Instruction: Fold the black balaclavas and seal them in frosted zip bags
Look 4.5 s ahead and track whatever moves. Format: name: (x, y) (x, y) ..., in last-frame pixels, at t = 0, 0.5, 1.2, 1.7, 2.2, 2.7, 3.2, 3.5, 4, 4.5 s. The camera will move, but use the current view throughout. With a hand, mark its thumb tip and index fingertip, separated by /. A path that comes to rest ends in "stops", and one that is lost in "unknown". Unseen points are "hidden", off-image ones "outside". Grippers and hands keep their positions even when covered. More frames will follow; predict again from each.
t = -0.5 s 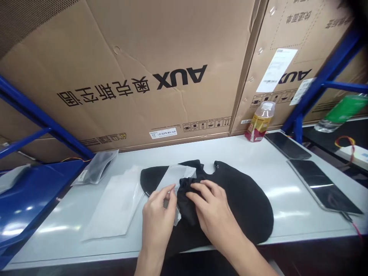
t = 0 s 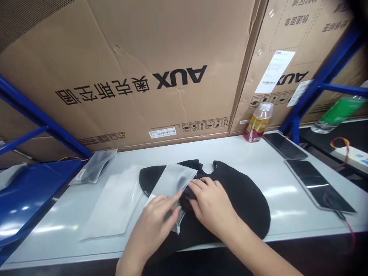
frosted zip bag: (170, 192) (173, 194) (164, 191) (169, 198) (167, 201) (171, 203) (164, 209) (179, 225) (180, 218) (181, 206)
black balaclava: (185, 198) (177, 196) (170, 191) (172, 197) (167, 202) (172, 202) (168, 207) (180, 225) (182, 218) (181, 206)
left hand: (177, 207)/(185, 192) (175, 203)/(177, 181) (181, 222)/(178, 193) (170, 225)/(179, 203) (145, 229)/(158, 224) (146, 236)/(157, 236) (124, 236)/(135, 237) unknown
right hand: (191, 197)/(185, 188) (189, 217)/(174, 209) (190, 205)/(179, 193) (199, 195)/(193, 200) (182, 221)/(175, 211) (158, 238)/(157, 240) (201, 200)/(197, 203) (222, 217)/(222, 226) (210, 219)/(203, 217) (186, 209)/(181, 188)

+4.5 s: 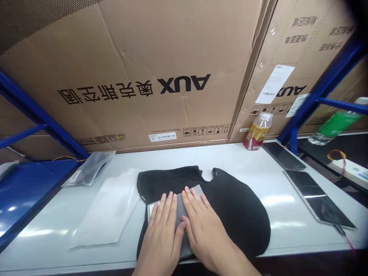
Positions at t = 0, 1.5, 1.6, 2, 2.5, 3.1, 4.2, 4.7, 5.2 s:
frosted zip bag: (179, 215) (172, 156) stops
black balaclava: (179, 215) (172, 155) stops
black balaclava: (219, 211) (195, 216) (195, 217) (192, 229) (197, 225) (207, 216) (197, 204) (191, 204) (188, 204)
left hand: (182, 227)/(178, 200) (164, 176)/(164, 169) (164, 175)/(163, 169) (150, 217)/(156, 220) unknown
right hand: (185, 218)/(180, 196) (202, 174)/(199, 168) (199, 173)/(196, 166) (217, 215)/(207, 210) (252, 225)/(242, 219) (249, 205)/(259, 208) (214, 189)/(220, 192) (204, 197)/(198, 183) (194, 201)/(184, 188)

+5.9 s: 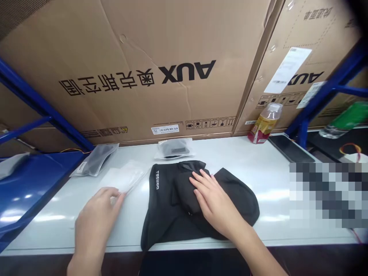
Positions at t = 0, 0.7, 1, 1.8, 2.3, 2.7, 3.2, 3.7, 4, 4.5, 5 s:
black balaclava: (190, 192) (193, 194) (193, 194) (203, 188) (186, 202) (184, 197) (178, 198) (170, 201) (164, 200) (164, 198) (162, 196)
frosted zip bag: (115, 186) (168, 194) (170, 210) (159, 191) (156, 198) (156, 195) (156, 197) (154, 196) (154, 195) (155, 193) (151, 193)
left hand: (123, 191)/(121, 198) (172, 209)/(162, 225) (160, 197)/(151, 216) (168, 191)/(166, 202) (161, 187)/(161, 200) (172, 193)/(169, 206) (170, 188)/(168, 198) (169, 192)/(170, 199) (165, 209)/(168, 187) (155, 217)/(161, 186) (153, 216)/(166, 187)
right hand: (197, 192)/(189, 179) (185, 198)/(189, 187) (187, 195)/(191, 202) (204, 178)/(209, 160) (189, 201)/(184, 180) (187, 183)/(194, 166) (185, 204)/(172, 194) (171, 205)/(169, 197) (174, 221)/(164, 204) (172, 215)/(161, 203) (178, 233)/(160, 212)

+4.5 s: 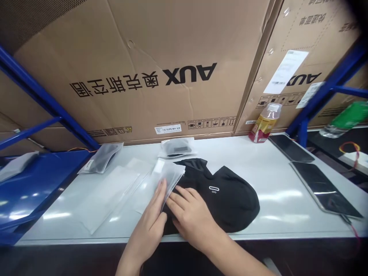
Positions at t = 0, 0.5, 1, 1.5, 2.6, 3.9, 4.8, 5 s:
black balaclava: (168, 192) (167, 189) (171, 182) (175, 187) (179, 183) (180, 184) (182, 185) (185, 183)
frosted zip bag: (161, 185) (159, 184) (162, 177) (172, 177) (172, 179) (175, 183) (179, 186) (182, 184)
left hand: (160, 211)/(165, 182) (158, 210)/(170, 183) (170, 207)/(174, 182) (174, 203)/(176, 183) (177, 193)/(181, 190) (170, 195)/(181, 180) (200, 198)/(206, 198) (196, 196)/(201, 198)
right hand: (176, 209)/(166, 197) (181, 224)/(165, 205) (184, 186)/(180, 186) (191, 189)/(186, 189) (200, 187)/(189, 185) (204, 184)/(196, 186) (213, 196)/(204, 201) (217, 193)/(208, 200)

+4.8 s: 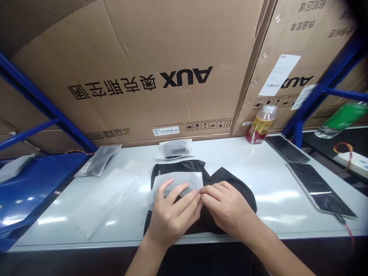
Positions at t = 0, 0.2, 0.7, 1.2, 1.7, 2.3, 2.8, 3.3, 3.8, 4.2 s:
black balaclava: (179, 186) (182, 185) (185, 184) (187, 192) (192, 195) (176, 141) (174, 144) stops
frosted zip bag: (177, 188) (179, 186) (184, 184) (187, 192) (190, 195) (176, 141) (174, 144) stops
black balaclava with white logo: (201, 213) (201, 213) (201, 213) (201, 213) (201, 213) (201, 213) (201, 213) (201, 213) (197, 201) (194, 200)
left hand: (197, 200)/(202, 200) (192, 198)/(197, 199) (158, 198)/(165, 199) (186, 186)/(187, 171) (194, 212)/(200, 187) (174, 146)/(179, 135) (189, 194)/(196, 173) (191, 215)/(198, 192) (176, 196)/(181, 182) (166, 165)/(168, 162)
right hand: (209, 197)/(201, 203) (213, 195)/(205, 201) (229, 194)/(219, 199) (191, 187)/(189, 171) (208, 185)/(202, 171) (226, 191)/(219, 180) (231, 176)/(231, 169) (230, 181)/(236, 168) (231, 204)/(242, 213) (199, 165)/(197, 162)

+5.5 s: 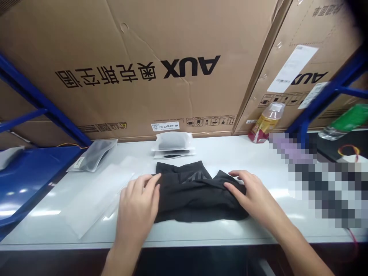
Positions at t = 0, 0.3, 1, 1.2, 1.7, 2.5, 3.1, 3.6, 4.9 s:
black balaclava with white logo: (195, 199) (200, 198) (196, 193) (182, 189) (187, 193) (193, 190) (201, 191) (184, 187) (185, 188)
left hand: (161, 187)/(163, 177) (192, 195)/(198, 181) (206, 181)/(207, 177) (177, 191)/(185, 175) (170, 199)/(174, 181) (184, 184)/(182, 166) (190, 185)/(186, 167) (182, 190)/(181, 171) (124, 185)/(123, 191)
right hand: (229, 183)/(230, 178) (241, 192)/(242, 189) (225, 173)/(232, 159) (182, 192)/(182, 169) (205, 186)/(215, 189) (203, 189)/(199, 169) (224, 197)/(216, 181) (184, 186)/(183, 170) (195, 192)/(190, 179)

